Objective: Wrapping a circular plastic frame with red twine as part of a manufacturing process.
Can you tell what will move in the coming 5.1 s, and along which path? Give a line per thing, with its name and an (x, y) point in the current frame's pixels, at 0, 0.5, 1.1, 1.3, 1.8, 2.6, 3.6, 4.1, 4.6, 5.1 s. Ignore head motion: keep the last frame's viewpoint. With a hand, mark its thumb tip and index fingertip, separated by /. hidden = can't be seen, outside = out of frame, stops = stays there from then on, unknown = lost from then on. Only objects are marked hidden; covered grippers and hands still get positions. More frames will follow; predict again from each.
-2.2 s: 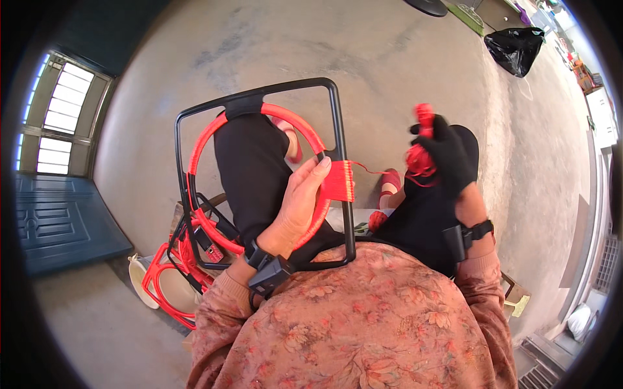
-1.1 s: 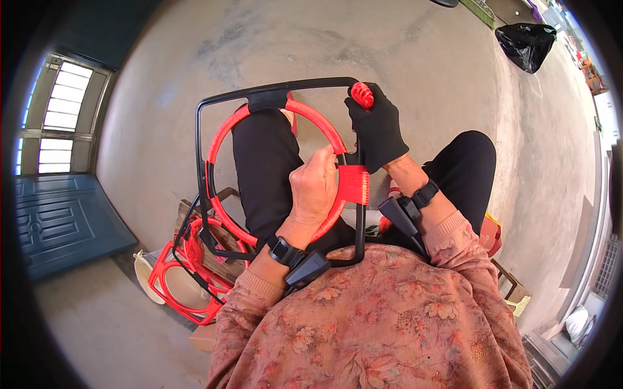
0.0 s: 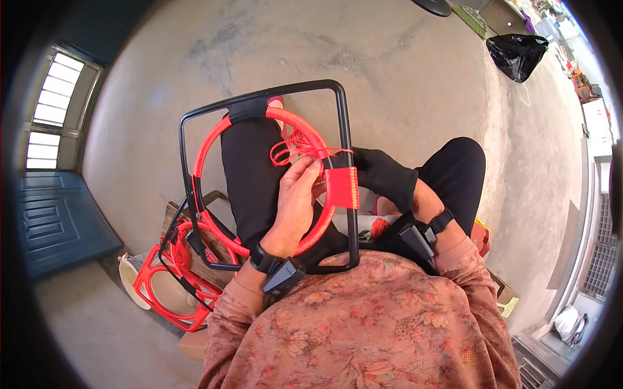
bundle of red twine: (304, 151) (441, 136) (409, 165) (388, 178) (406, 171) (305, 166) (476, 146) (379, 192) (395, 165) (379, 120)
left hand: (319, 163)/(326, 159) (322, 166)/(326, 153) (325, 167)/(324, 160) (326, 167)/(323, 166) (322, 165)/(326, 170) (300, 163)/(301, 156) (310, 161)/(321, 162) (311, 157)/(319, 158) (321, 161)/(341, 164) (316, 157)/(318, 146)
right hand: (343, 176)/(332, 161) (439, 171)/(430, 163) (425, 194)/(416, 179) (372, 161)/(361, 160) (410, 205)/(400, 179) (365, 135)/(380, 103) (485, 125)/(483, 122) (370, 168)/(365, 180) (406, 128)/(403, 138) (382, 129)/(384, 110)

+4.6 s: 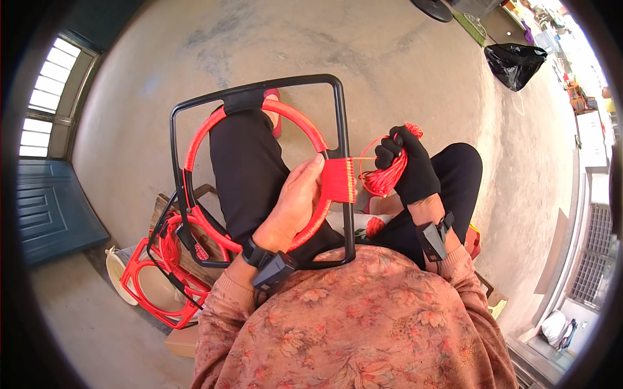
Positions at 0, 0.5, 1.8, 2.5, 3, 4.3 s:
bundle of red twine: (392, 165) (379, 119) (311, 147) (474, 163) (381, 172) (307, 163)
left hand: (320, 158)/(340, 162) (316, 153)/(317, 143) (314, 154)/(322, 150) (324, 160)/(326, 150) (327, 163)/(325, 162) (315, 173)/(311, 162)
right hand: (405, 129)/(402, 139) (382, 129)/(385, 111) (342, 161)/(340, 144) (491, 135)/(483, 126) (359, 169)/(364, 181) (328, 173)/(315, 144)

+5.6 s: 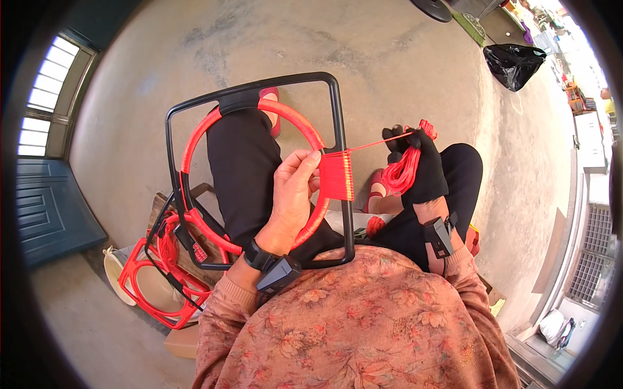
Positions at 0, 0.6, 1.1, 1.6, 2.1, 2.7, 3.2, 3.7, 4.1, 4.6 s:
black frame with red-wrapped ring: (257, 175) (260, 174) (256, 174) (257, 176) (262, 173) (303, 154) (338, 152) (339, 155) (387, 142) (467, 148)
bundle of red twine: (407, 163) (412, 147) (300, 132) (378, 127) (493, 153) (373, 165) (388, 175) (386, 168) (420, 160) (449, 175)
red and yellow bag of twine: (472, 240) (472, 240) (472, 240) (472, 240) (472, 240) (472, 240) (472, 240) (444, 235) (431, 282) (417, 306)
left hand: (310, 154)/(318, 154) (313, 155)/(322, 150) (313, 159)/(313, 146) (316, 157)/(324, 154) (322, 159)/(326, 152) (346, 147)/(355, 145) (378, 154)/(384, 155) (377, 144)/(387, 143) (422, 138)/(426, 142) (457, 168)/(454, 160)
right hand: (419, 131)/(414, 140) (402, 127)/(403, 127) (357, 131)/(348, 134) (384, 140)/(378, 128) (495, 155)/(495, 140) (367, 157)/(367, 155) (446, 196)/(452, 185) (423, 254)/(424, 254) (396, 304)/(396, 302) (428, 308)/(427, 308)

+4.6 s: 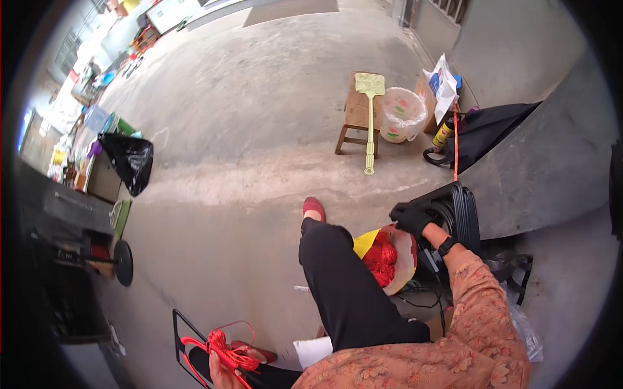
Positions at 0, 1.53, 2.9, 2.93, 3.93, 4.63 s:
black frame with red-wrapped ring: (202, 355) (209, 331) (214, 332) (213, 334) (222, 335) (218, 333)
bundle of red twine: (230, 353) (231, 335) (237, 336) (236, 337) (244, 333) (242, 338)
red and yellow bag of twine: (386, 259) (384, 239) stops
white waste bin with plastic liner: (402, 115) (397, 171) (380, 206) (379, 206) (383, 189) (403, 148)
left hand: (220, 361)/(218, 348) (222, 323)/(229, 319) (221, 329)/(231, 327) (221, 329)/(231, 327) (230, 324)/(238, 321) (231, 327)/(237, 324)
right hand: (391, 219)/(391, 217) (403, 218)/(404, 214) (398, 256)/(394, 250) (397, 254)/(393, 247) (401, 234)/(394, 226) (413, 180)/(416, 166)

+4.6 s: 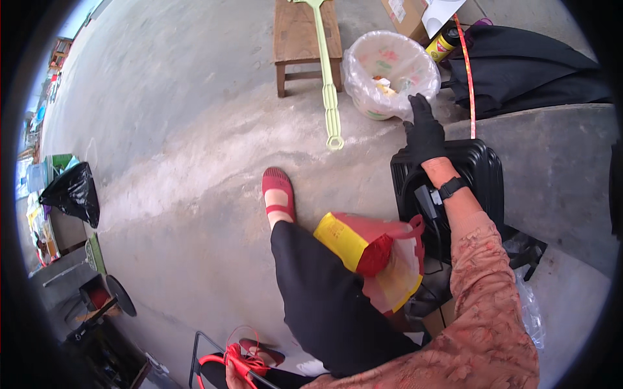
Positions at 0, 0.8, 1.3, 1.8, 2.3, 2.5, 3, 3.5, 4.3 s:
black frame with red-wrapped ring: (222, 368) outside outside outside outside outside outside outside outside
bundle of red twine: (245, 363) outside outside outside (251, 388) (238, 385) outside outside (272, 388)
red and yellow bag of twine: (378, 256) (362, 246) (298, 238) outside stops
white waste bin with plastic liner: (390, 76) (382, 143) stops
left hand: (230, 359)/(235, 348) outside outside outside outside outside outside outside outside
right hand: (409, 120)/(413, 99) (347, 200)/(346, 196) (263, 202)/(264, 194) outside outside/(224, 383) (213, 388)/(201, 380) outside outside outside/(267, 386)

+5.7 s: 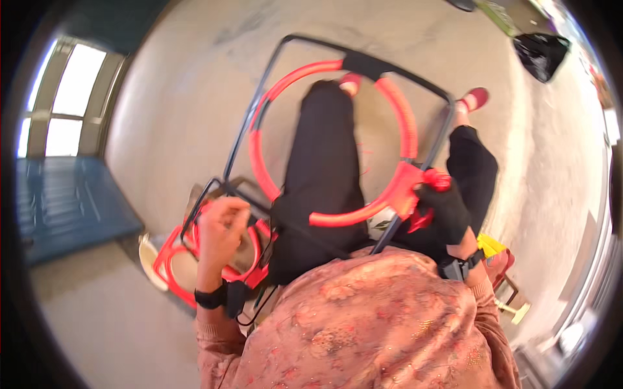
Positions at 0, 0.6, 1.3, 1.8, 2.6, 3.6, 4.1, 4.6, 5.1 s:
black frame with red-wrapped ring: (334, 144) (326, 147) (322, 161) (321, 156) (312, 155) (315, 155) (318, 155) (311, 154) (311, 155)
bundle of red twine: (428, 196) (488, 221) (509, 239) (364, 158) (532, 214) (434, 175) (428, 127) (374, 136) (349, 129)
left hand: (242, 209)/(246, 209) (379, 156)/(387, 167) (379, 168)/(391, 175) (364, 158)/(366, 149) (369, 154)/(374, 157) (373, 150)/(392, 165) (373, 148)/(378, 141) (361, 161)/(369, 147) (367, 154)/(377, 154)
right hand: (414, 186)/(415, 185) (509, 199)/(501, 190) (520, 239)/(518, 223) (401, 164)/(415, 129) (531, 208)/(532, 199) (448, 151)/(442, 162) (429, 143)/(434, 124) (418, 151)/(408, 150) (392, 171)/(384, 162)

